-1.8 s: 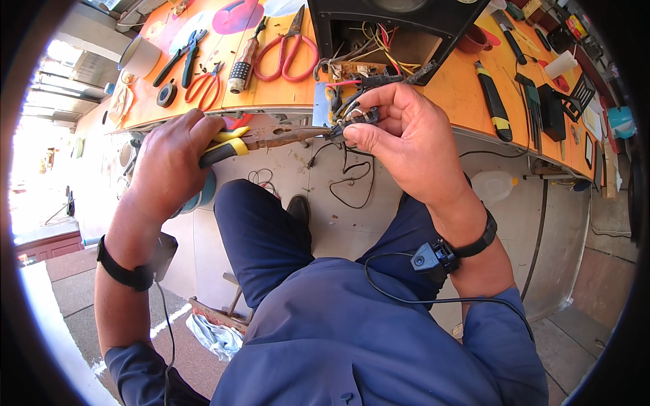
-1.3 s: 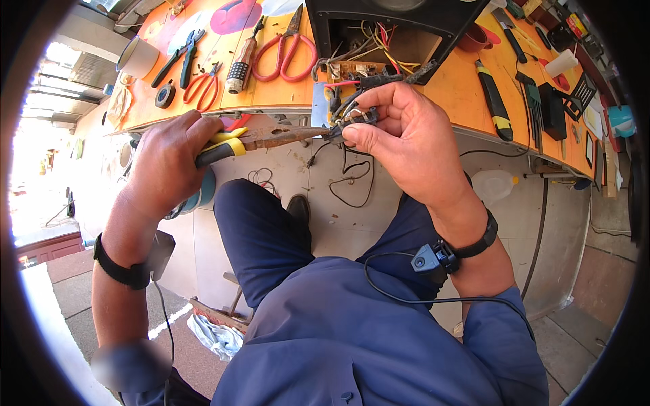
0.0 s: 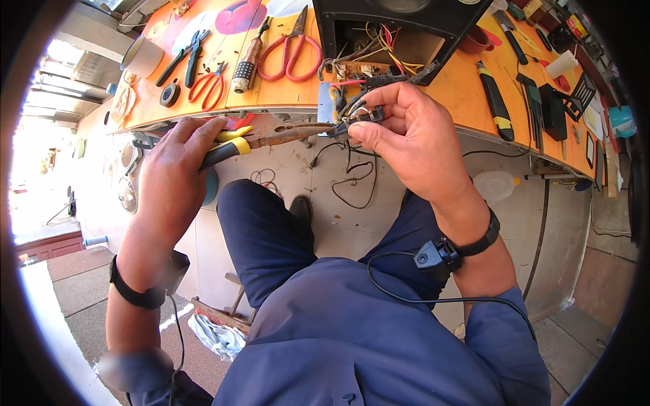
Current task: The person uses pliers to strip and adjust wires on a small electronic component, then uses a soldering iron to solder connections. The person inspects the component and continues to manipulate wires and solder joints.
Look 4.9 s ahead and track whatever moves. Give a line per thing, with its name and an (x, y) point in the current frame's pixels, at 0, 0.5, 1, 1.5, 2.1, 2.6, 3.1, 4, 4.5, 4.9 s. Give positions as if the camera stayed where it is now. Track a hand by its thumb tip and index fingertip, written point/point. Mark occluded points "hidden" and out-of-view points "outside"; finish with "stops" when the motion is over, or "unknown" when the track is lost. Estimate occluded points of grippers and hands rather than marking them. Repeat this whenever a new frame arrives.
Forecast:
yellow and black long-nose pliers: (254, 140) (258, 141) (258, 145) (257, 147) (256, 145) (257, 143) (158, 130) (155, 97) stops
black speaker terminal block with red tabs: (354, 120) (355, 121) (355, 121) (354, 121) (354, 121) (363, 120) (374, 121) (384, 136) stops
left hand: (203, 151)/(223, 118) (204, 151)/(222, 120) (217, 161)/(219, 132) (209, 163)/(221, 135) (212, 159)/(223, 135) (220, 160)/(229, 132) (166, 146)/(172, 151) (158, 106)/(142, 110) (145, 121)/(129, 125) (253, 153)/(250, 139)
right hand: (351, 126)/(363, 105) (352, 127)/(363, 106) (352, 126)/(363, 105) (352, 128)/(363, 104) (353, 127)/(363, 106) (361, 127)/(369, 106) (370, 130)/(376, 104) (382, 147)/(388, 111) (381, 150)/(386, 115) (384, 146)/(386, 117)

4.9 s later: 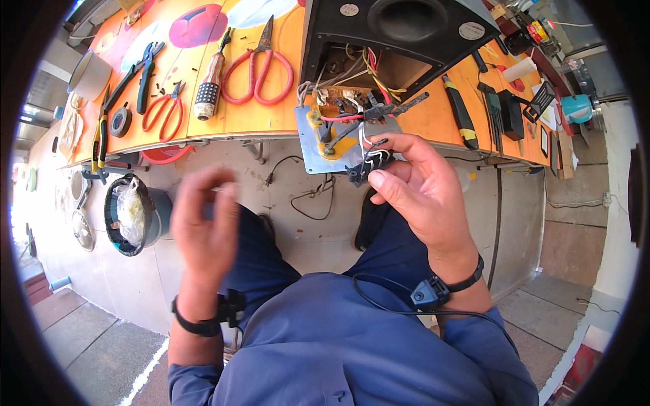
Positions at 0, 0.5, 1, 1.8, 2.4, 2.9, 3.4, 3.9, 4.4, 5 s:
black speaker terminal block with red tabs: (370, 165) (371, 163) (364, 165) (365, 162) (363, 162) (357, 160) (378, 158) (378, 158) (390, 143) (399, 133)
speaker back plate with circuit board: (342, 137) (342, 137) (342, 137) (342, 137) (342, 137) (342, 137) (342, 137) (342, 137) (373, 147) (374, 147)
left hand: (226, 188)/(221, 174) (355, 202)/(346, 169) (356, 191)/(346, 164) (357, 190)/(346, 168) (350, 189)/(338, 168) (347, 187)/(333, 166) (318, 194)/(302, 167) (323, 183)/(312, 156) (325, 176)/(317, 157) (325, 172)/(316, 157)
right hand: (373, 176)/(370, 144) (378, 169)/(374, 137) (379, 153)/(374, 142) (384, 140)/(376, 137) (408, 148)/(406, 136) (416, 155)/(414, 137) (406, 164)/(409, 137) (390, 182)/(403, 155) (403, 162)/(413, 135) (422, 132)/(410, 105)

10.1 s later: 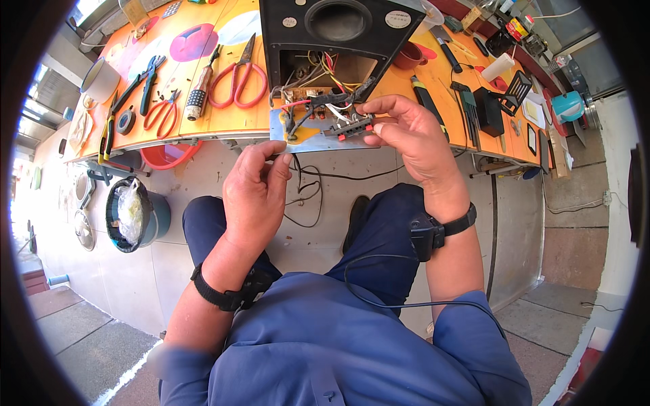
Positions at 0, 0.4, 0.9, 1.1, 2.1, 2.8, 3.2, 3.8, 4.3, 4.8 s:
black speaker terminal block with red tabs: (351, 128) (350, 128) (350, 128) (350, 129) (348, 130) (346, 125) (344, 123) (338, 114) (325, 124) (318, 114)
speaker back plate with circuit board: (320, 129) (319, 129) (319, 129) (320, 130) (321, 133) (322, 129) (315, 130) (304, 122) (297, 124) (302, 119)
left hand: (288, 159)/(280, 150) (287, 158)/(280, 150) (287, 159)/(281, 149) (287, 159)/(282, 148) (281, 157)/(276, 141) (261, 140)/(257, 126) (268, 140)/(247, 109) (271, 123)/(255, 101) stops
right hand: (375, 124)/(363, 108) (371, 121)/(364, 111) (371, 122)/(364, 113) (372, 123)/(365, 113) (363, 156)/(361, 124) (366, 141)/(368, 128) (361, 143)/(365, 136) (351, 139)/(356, 129) (352, 136)/(356, 117) (333, 114)/(338, 108)

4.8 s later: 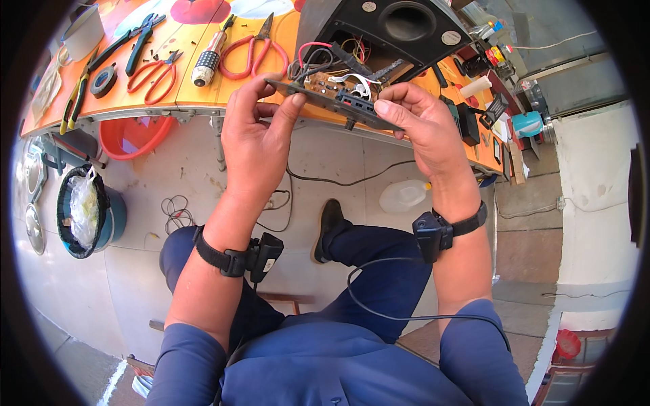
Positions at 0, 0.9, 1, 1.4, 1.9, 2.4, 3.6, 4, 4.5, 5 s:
black speaker terminal block with red tabs: (357, 103) (363, 102) (364, 100) (368, 93) (373, 87) (379, 82) (379, 74) stops
speaker back plate with circuit board: (337, 105) (342, 97) (343, 95) (347, 91) (353, 87) stops
left hand: (299, 100)/(276, 77) (307, 88)/(282, 72) (309, 86)/(282, 70) (309, 78)/(282, 62) (315, 73)/(286, 56) (321, 67)/(296, 52) (318, 55)/(301, 42) (313, 53)/(300, 49) (312, 53)/(302, 46) (315, 54)/(298, 41)
right hand: (378, 104)/(375, 101) (380, 90)/(382, 93) (384, 87)/(383, 88) (393, 81)/(384, 78) (434, 91)/(397, 76) (397, 98)/(396, 77) (414, 72)/(398, 65) stops

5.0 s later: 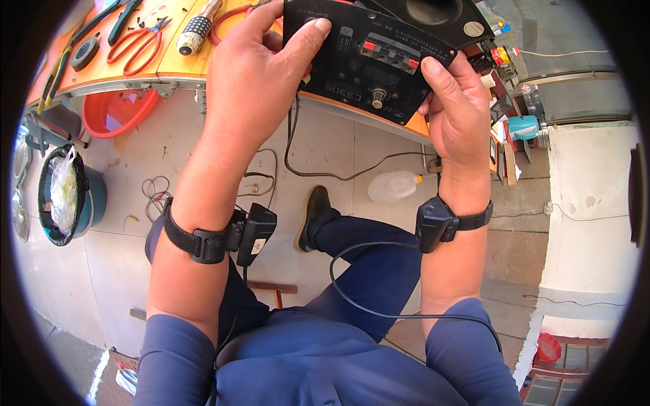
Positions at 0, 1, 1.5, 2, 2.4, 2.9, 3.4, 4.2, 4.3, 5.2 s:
black speaker terminal block with red tabs: (390, 54) (357, 107) (354, 108) (353, 112) (351, 114) (347, 112) (346, 112) (355, 103) (356, 103) (350, 104)
speaker back plate with circuit board: (367, 62) (339, 101) (335, 104) (330, 106) (328, 108) (328, 108) (327, 108) (336, 101) (336, 102) (330, 100)
left hand: (324, 24)/(304, 10) (299, 97)/(281, 52) (293, 104)/(272, 60) (287, 102)/(267, 61) (286, 105)/(266, 63) (288, 105)/(267, 64) (289, 104)/(271, 63) (318, 109)/(348, 96) (321, 107)/(347, 96) (317, 95)/(340, 89)
right hand: (430, 59)/(413, 47) (385, 136)/(383, 116) (381, 139)/(380, 113) (372, 135)/(381, 109) (369, 138)/(379, 113) (371, 144)/(370, 120) (372, 148)/(369, 122) (372, 135)/(366, 112) (370, 133)/(365, 112) (357, 130)/(361, 110)

